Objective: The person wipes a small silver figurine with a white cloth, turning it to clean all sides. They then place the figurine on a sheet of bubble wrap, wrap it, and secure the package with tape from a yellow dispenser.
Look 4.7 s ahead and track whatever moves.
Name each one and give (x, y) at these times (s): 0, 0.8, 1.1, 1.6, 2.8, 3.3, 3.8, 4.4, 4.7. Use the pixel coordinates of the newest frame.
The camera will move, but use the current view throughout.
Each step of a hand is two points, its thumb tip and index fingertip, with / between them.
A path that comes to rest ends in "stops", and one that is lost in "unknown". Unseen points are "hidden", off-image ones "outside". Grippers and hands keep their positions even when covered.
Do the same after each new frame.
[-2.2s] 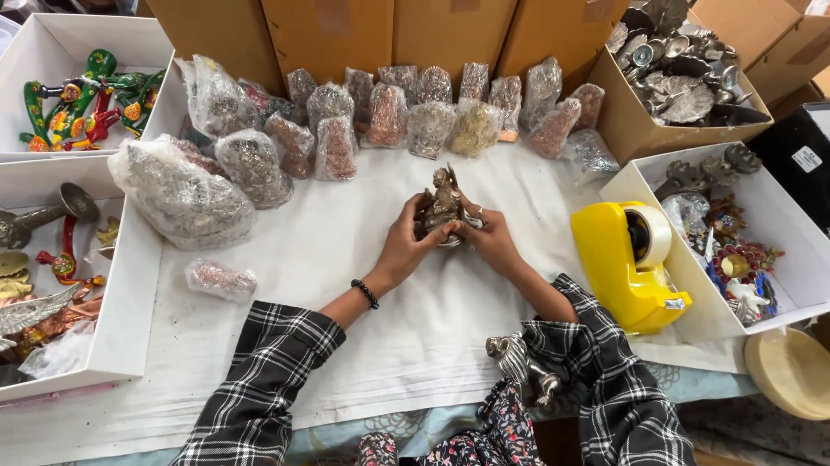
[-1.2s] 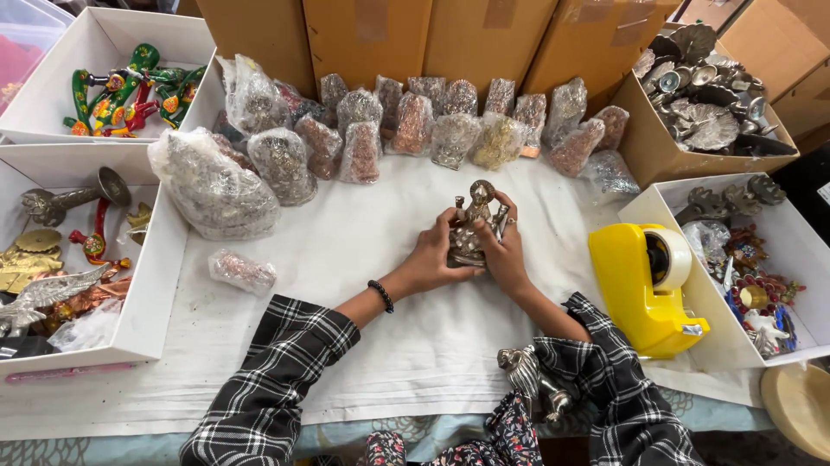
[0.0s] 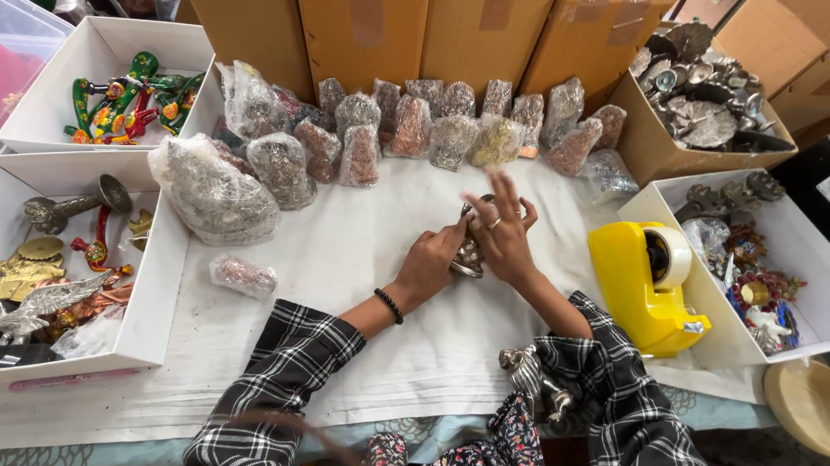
small silver figurine: (469, 246) (472, 237) (465, 249) (475, 234) (475, 243) (477, 239) (476, 243) (484, 241) (478, 272)
small white cloth: hidden hidden hidden hidden hidden hidden hidden (512, 214) (473, 237)
left hand: (455, 260)/(465, 214) (446, 256)/(462, 209) (446, 255)/(462, 223) (446, 255)/(458, 209) (453, 256)/(465, 217) (463, 265)/(467, 244) (455, 260)/(468, 226) (456, 254)/(461, 234) (464, 259)/(466, 253)
right hand: (469, 227)/(460, 200) (489, 208)/(482, 176) (469, 238)/(453, 212) (495, 219)/(480, 190) (491, 211)/(470, 192) (465, 232)/(438, 225) (471, 220)/(457, 210) (536, 192)/(520, 190) (493, 221)/(480, 215)

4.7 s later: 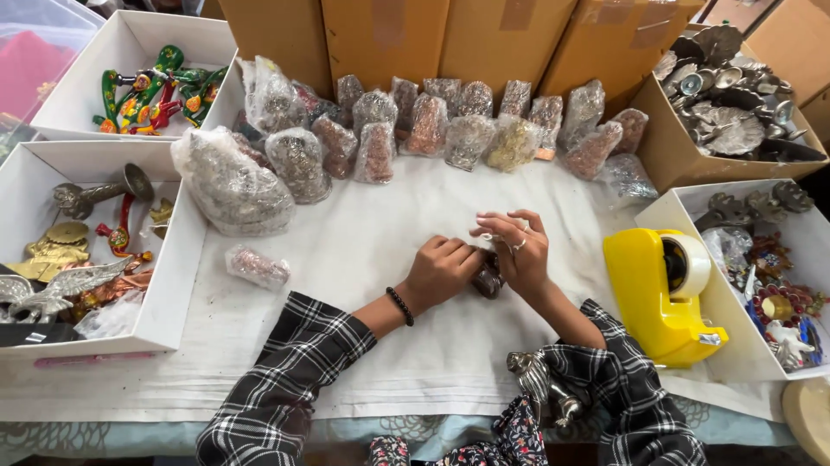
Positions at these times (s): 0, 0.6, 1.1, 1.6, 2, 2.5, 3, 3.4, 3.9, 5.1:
small silver figurine: (489, 274) (491, 271) (488, 260) (481, 266) (481, 263) (486, 254) (481, 264) (481, 263) (487, 257) (478, 269)
left hand: (475, 262)/(478, 255) (476, 267)/(485, 250) (479, 260)/(481, 230) (473, 261)/(470, 234) (474, 260)/(475, 231) (471, 257)/(474, 234) (470, 262)/(471, 238) stops
right hand: (506, 224)/(493, 217) (513, 220)/(500, 210) (500, 219)/(487, 212) (492, 241)/(469, 211) (488, 237)/(473, 225) (504, 217)/(488, 214) (485, 233)/(468, 221) (486, 234)/(467, 218) (500, 220)/(487, 202) (474, 243)/(454, 221)

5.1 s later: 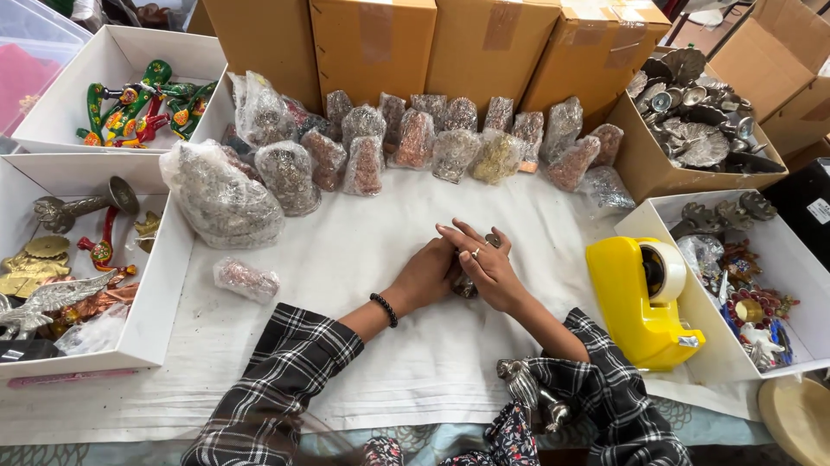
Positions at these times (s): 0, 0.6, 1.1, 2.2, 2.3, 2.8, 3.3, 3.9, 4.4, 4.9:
small silver figurine: (467, 277) (475, 266) (482, 251) (470, 265) (471, 266) (472, 255) (471, 264) (463, 273) (465, 266) (465, 254)
small white cloth: hidden (486, 232) hidden hidden hidden hidden (475, 229) (470, 231) (466, 232) (483, 219)
left hand: (457, 268)/(458, 249) (458, 270)/(460, 249) (466, 274)/(467, 256) (454, 266)/(456, 244) (454, 267)/(456, 244) (460, 271)/(454, 241) (455, 266)/(456, 242) (456, 266)/(455, 247) (456, 264)/(455, 239) (452, 256)/(436, 231)
right hand: (463, 250)/(443, 230) (492, 221)/(482, 221) (440, 275)/(437, 238) (486, 224)/(473, 215) (489, 224)/(477, 216) (454, 260)/(439, 232) (480, 228)/(470, 217) (464, 245)/(440, 223) (477, 234)/(465, 217) (486, 220)/(479, 208)

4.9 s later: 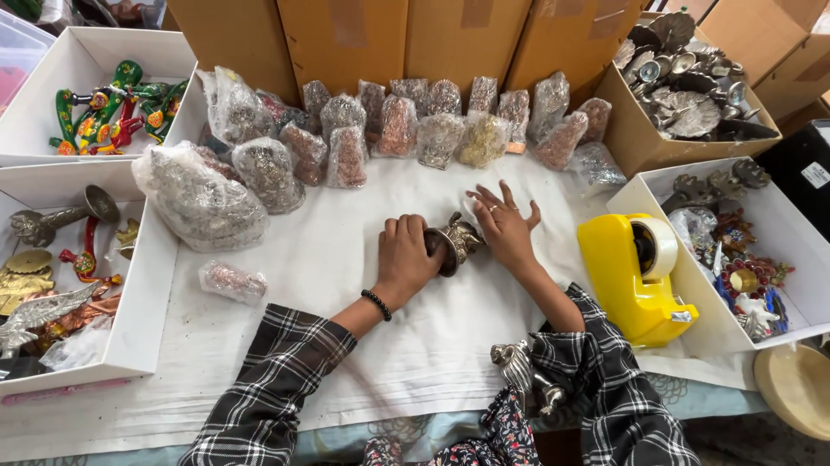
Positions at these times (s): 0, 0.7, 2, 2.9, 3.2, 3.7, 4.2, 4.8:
small silver figurine: (454, 243) (461, 249) (467, 255) (458, 265) (464, 262) (450, 255) (456, 253) (462, 250)
small white cloth: (471, 207) hidden (473, 229) hidden hidden hidden hidden hidden
left hand: (442, 246)/(423, 222) (445, 250)/(450, 239) (449, 258)/(448, 242) (450, 260)/(448, 240) (454, 268)/(459, 242) (448, 250)/(448, 226) (447, 253)/(448, 226) (443, 248)/(449, 228)
right hand: (474, 208)/(466, 195) (489, 207)/(481, 182) (484, 212)/(465, 225) (464, 235)/(434, 229) (468, 220)/(455, 214) (460, 236)/(449, 225) (459, 228)/(443, 213) (483, 222)/(483, 222)

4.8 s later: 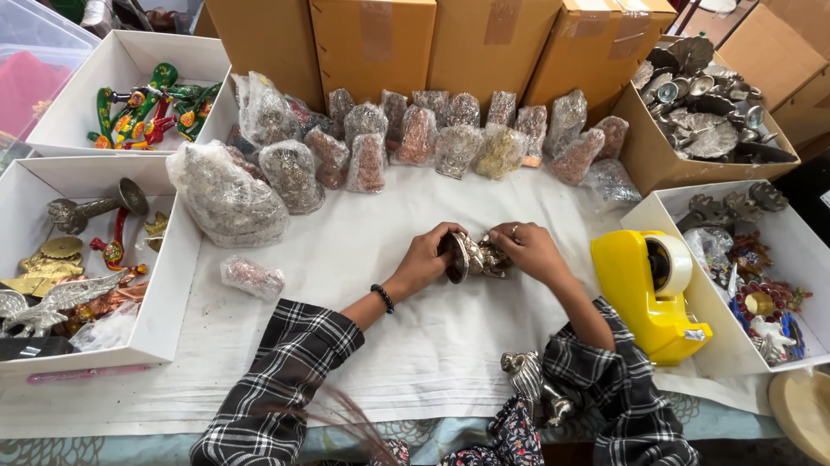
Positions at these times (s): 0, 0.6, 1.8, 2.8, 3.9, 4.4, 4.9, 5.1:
small silver figurine: (476, 256) (472, 261) (474, 260) (480, 263) (481, 240) (473, 241) stops
small white cloth: hidden (458, 243) (490, 249) (488, 240) (501, 230) (489, 235) (503, 228) (489, 250)
left hand: (457, 254)/(464, 234) (453, 251)/(463, 230) (454, 252)/(462, 232) (477, 295)/(480, 234) (477, 254)/(465, 224) (470, 241)/(459, 218) stops
right hand: (498, 230)/(498, 231) (485, 253)/(471, 241) (500, 253)/(484, 239) (505, 243)/(504, 229) (513, 239)/(505, 230) (510, 239)/(494, 229) (531, 225)/(508, 219) (514, 239)/(487, 237)

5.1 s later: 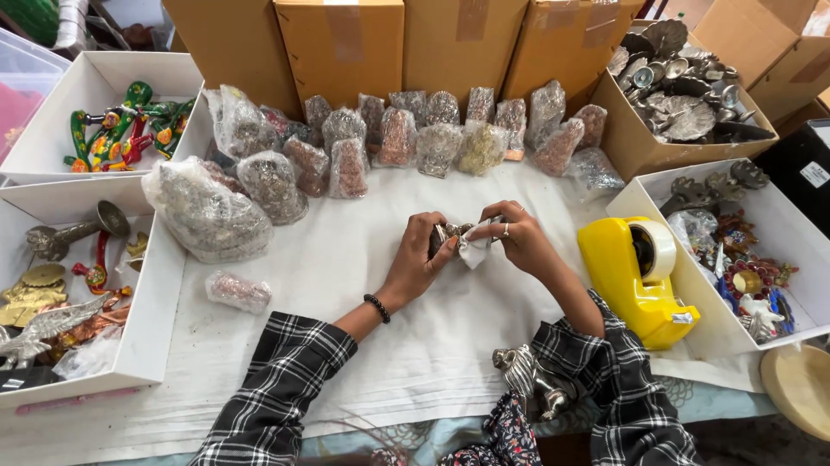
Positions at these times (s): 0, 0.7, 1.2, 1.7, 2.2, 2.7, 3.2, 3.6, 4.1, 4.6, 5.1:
small silver figurine: (455, 238) (460, 245) (473, 252) (474, 252) (468, 249) (469, 256) (465, 252) (471, 249) stops
small white cloth: (475, 247) (483, 226) (489, 234) (499, 238) (479, 231) (468, 229) (469, 220) (483, 209) (470, 223) (490, 208) (490, 217)
left hand: (455, 241)/(444, 220) (457, 260)/(439, 213) (471, 275)/(458, 213) (467, 282)/(473, 229) (469, 273)/(455, 210) (468, 274)/(454, 212) (466, 274)/(452, 220) (468, 274)/(445, 209) (468, 273)/(447, 215) (469, 274)/(449, 209) (468, 272)/(446, 205)
right hand: (499, 235)/(471, 235) (495, 236)/(473, 225) (516, 241)/(483, 243) (504, 249)/(484, 221) (482, 244)/(471, 228) (487, 232)/(479, 223) (486, 229)/(476, 222) (491, 221)/(486, 212) (484, 228)/(476, 217) (492, 225)/(491, 214) (493, 229)/(491, 224)

